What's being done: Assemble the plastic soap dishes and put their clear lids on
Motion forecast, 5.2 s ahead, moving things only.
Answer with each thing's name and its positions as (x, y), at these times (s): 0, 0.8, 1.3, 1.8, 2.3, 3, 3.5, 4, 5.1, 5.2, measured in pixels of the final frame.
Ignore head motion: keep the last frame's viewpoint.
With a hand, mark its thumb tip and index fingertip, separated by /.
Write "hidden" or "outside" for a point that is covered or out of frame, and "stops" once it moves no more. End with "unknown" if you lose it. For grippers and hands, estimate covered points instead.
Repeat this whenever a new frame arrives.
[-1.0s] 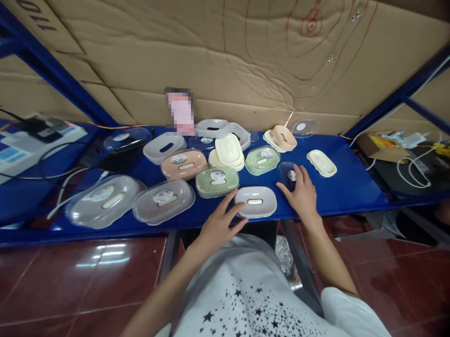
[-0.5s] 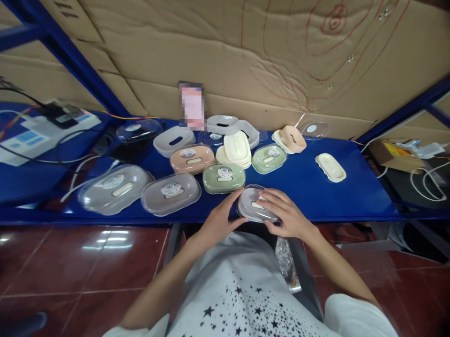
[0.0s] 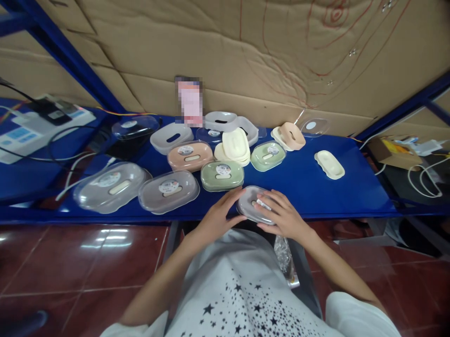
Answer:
clear lid with sticker: (257, 203) (315, 157) stops
grey soap dish with cream base: (257, 207) (314, 162) stops
small cream soap dish base: (329, 165) (345, 188) (263, 183) (265, 182) (265, 182) (265, 182) (265, 182) (265, 182) hidden hidden
cream soap dish base: (236, 143) (236, 143) (236, 143) (242, 149) (252, 187) (260, 204) (259, 203) (255, 205) (261, 203) (257, 204)
grey slotted soap dish insert: (245, 130) (245, 130) (245, 130) (245, 130) (245, 130) (250, 132) (251, 124) (268, 200) (325, 184) (325, 184)
left hand: (245, 216)/(247, 190) (243, 212)/(249, 203) (227, 202)/(231, 187) (225, 203)/(227, 191) (238, 201)/(251, 195) (256, 221)/(265, 216) (249, 219)/(252, 214) (248, 220)/(242, 196) (252, 218)/(257, 215) (248, 219)/(253, 216)
right hand: (260, 223)/(253, 207) (332, 194)/(332, 189) (267, 181)/(257, 170) (245, 163)/(241, 166) (280, 181)/(265, 185) (258, 136)/(256, 134) (250, 130)/(250, 125) (270, 222)/(262, 208) (259, 153)/(254, 145) (235, 146)/(232, 136)

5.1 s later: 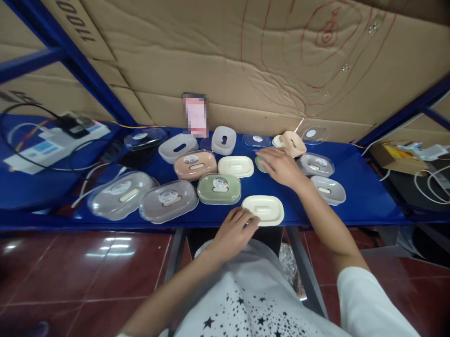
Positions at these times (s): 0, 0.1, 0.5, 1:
grey slotted soap dish insert: (224, 139) (224, 139) (245, 142) (261, 203)
left hand: (255, 225)/(260, 222) (251, 226)/(256, 223) (244, 227)/(251, 220) (245, 224)/(252, 208)
right hand: (261, 161)/(255, 153) (238, 155)/(235, 145) (258, 159)/(253, 151) (267, 225)/(265, 207)

